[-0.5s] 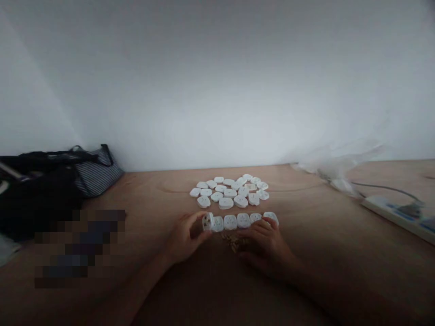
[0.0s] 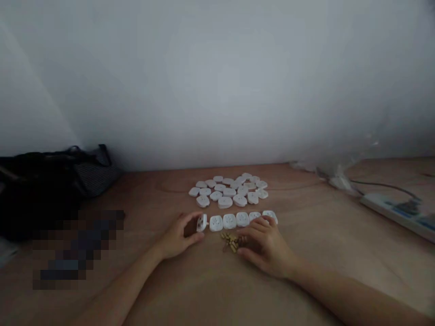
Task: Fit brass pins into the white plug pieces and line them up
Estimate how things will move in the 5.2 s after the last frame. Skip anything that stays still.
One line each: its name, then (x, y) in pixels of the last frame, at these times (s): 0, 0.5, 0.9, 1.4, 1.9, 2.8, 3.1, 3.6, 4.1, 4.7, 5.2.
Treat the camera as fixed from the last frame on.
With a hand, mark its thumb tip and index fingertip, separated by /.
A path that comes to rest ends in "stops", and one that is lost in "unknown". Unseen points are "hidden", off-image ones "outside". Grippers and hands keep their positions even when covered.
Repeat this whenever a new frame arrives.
white plug piece: (216, 224) (216, 223) (221, 218) (243, 243) (243, 245) (239, 247) (239, 247) (242, 244) (241, 246) (233, 253) (235, 251)
left hand: (202, 233)/(204, 213) (222, 249)/(223, 253) (223, 248)/(223, 251) (228, 248)/(236, 240) (228, 249)/(233, 246) (232, 243)/(233, 248) (230, 240)/(229, 238) (224, 239)/(230, 236) (224, 236)/(225, 242) (230, 238)/(230, 246) (233, 242)/(232, 247)
right hand: (242, 250)/(237, 237) (216, 233)/(212, 216) (222, 224)/(219, 206) (246, 255)/(241, 231) (246, 261)/(239, 233) (242, 262)/(236, 231) (243, 262)/(236, 233) (247, 258)/(239, 231) (246, 261)/(239, 232) (239, 271)/(233, 228) (239, 266)/(235, 227)

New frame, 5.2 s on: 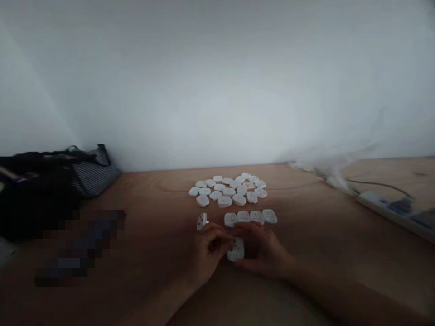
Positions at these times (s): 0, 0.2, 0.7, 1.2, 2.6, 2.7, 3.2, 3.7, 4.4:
left hand: (233, 241)/(232, 245) (232, 241)/(231, 247) (239, 257)/(233, 234) (241, 262)/(240, 231) (240, 264)/(238, 235) stops
right hand: (239, 264)/(235, 226) (239, 266)/(235, 227) (242, 264)/(238, 223) (242, 268)/(242, 223) (250, 244)/(250, 245) (251, 243)/(251, 245) (251, 237)/(250, 242) (249, 238)/(245, 238) (241, 249)/(238, 248)

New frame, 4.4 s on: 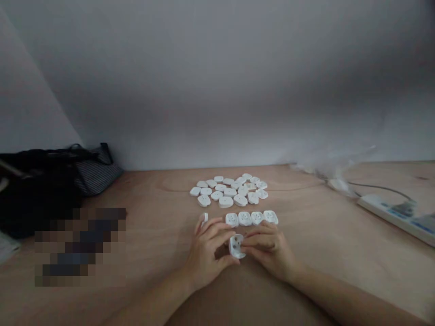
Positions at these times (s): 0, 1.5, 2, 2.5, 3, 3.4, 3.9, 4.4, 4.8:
white plug piece: (237, 246) (214, 219) stops
white plug piece: (232, 219) (232, 219) (232, 220) (245, 234) (242, 244) (240, 246) (243, 248) stops
left hand: (241, 262)/(238, 235) (209, 229)/(209, 209) (231, 249)/(235, 244) (229, 243)/(228, 250) (227, 239)/(233, 240) (233, 246)/(237, 245) (237, 249)/(241, 252) (241, 262)/(246, 251) (241, 274)/(237, 230)
right hand: (242, 248)/(240, 248) (215, 230)/(213, 211) (232, 232)/(230, 213) (244, 247)/(244, 225) (243, 260)/(237, 235) (240, 264)/(235, 238) (241, 266)/(236, 240) (244, 263)/(240, 240) (243, 274)/(237, 240)

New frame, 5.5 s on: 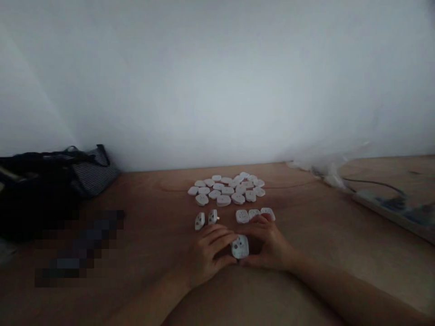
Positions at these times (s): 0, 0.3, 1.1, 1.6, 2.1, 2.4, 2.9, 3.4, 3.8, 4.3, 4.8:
white plug piece: (240, 246) (242, 249) (245, 239) (245, 241) (241, 246) (241, 247) (241, 248) (239, 245) stops
left hand: (237, 260)/(239, 238) (236, 256)/(243, 250) (232, 244)/(237, 235) (227, 239)/(230, 242) (228, 242)/(235, 242) (229, 247)/(236, 245) (231, 250)/(241, 245) (240, 266)/(236, 231) (236, 259)/(235, 233) (239, 264)/(237, 235) (239, 264)/(236, 235)
right hand: (241, 267)/(235, 236) (244, 268)/(238, 240) (247, 256)/(244, 232) (246, 260)/(242, 234) (245, 265)/(238, 238) (244, 267)/(236, 240) (243, 270)/(235, 240) (241, 269)/(234, 232) (247, 261)/(245, 230) (258, 238)/(260, 236) (251, 239)/(245, 241)

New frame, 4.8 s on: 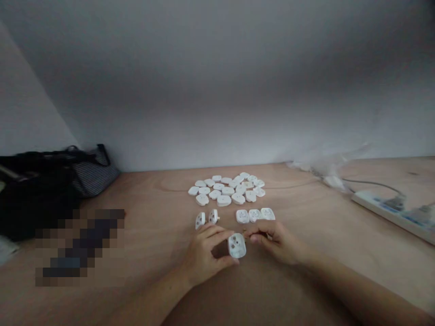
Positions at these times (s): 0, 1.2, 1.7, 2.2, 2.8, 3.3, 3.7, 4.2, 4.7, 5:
white plug piece: (237, 245) (236, 243) (239, 246) (229, 214) (225, 216) stops
white plug piece: (243, 216) (243, 216) (243, 216) (243, 216) (243, 216) (241, 223) (244, 226) (240, 241) stops
left hand: (240, 264)/(237, 234) (238, 256)/(235, 231) (241, 265)/(238, 236) (234, 256)/(237, 253) (234, 254)/(240, 242) (231, 249)/(236, 238) (227, 242)/(231, 245) (225, 240)/(228, 240) (228, 242)/(234, 244) (229, 243)/(235, 245)
right hand: (252, 238)/(246, 241) (242, 259)/(236, 229) (242, 265)/(240, 239) (231, 221)/(230, 206) (244, 226)/(240, 210) (246, 235)/(239, 215) (246, 235)/(244, 220) (246, 253)/(236, 232) (241, 257)/(239, 235) (240, 258)/(238, 236)

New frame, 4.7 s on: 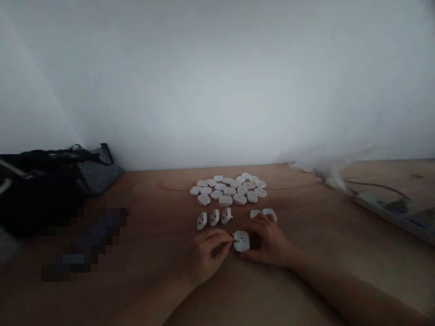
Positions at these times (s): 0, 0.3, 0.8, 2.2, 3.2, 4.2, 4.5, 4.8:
left hand: (230, 242)/(235, 244) (231, 243)/(237, 245) (232, 243)/(239, 238) (232, 242)/(238, 241) (242, 268)/(241, 235) (234, 257)/(237, 235) stops
right hand: (242, 257)/(240, 235) (242, 258)/(240, 236) (242, 258)/(239, 235) (242, 265)/(237, 239) (242, 269)/(240, 219) (251, 233)/(242, 230) (246, 235)/(244, 236) (242, 242)/(241, 244)

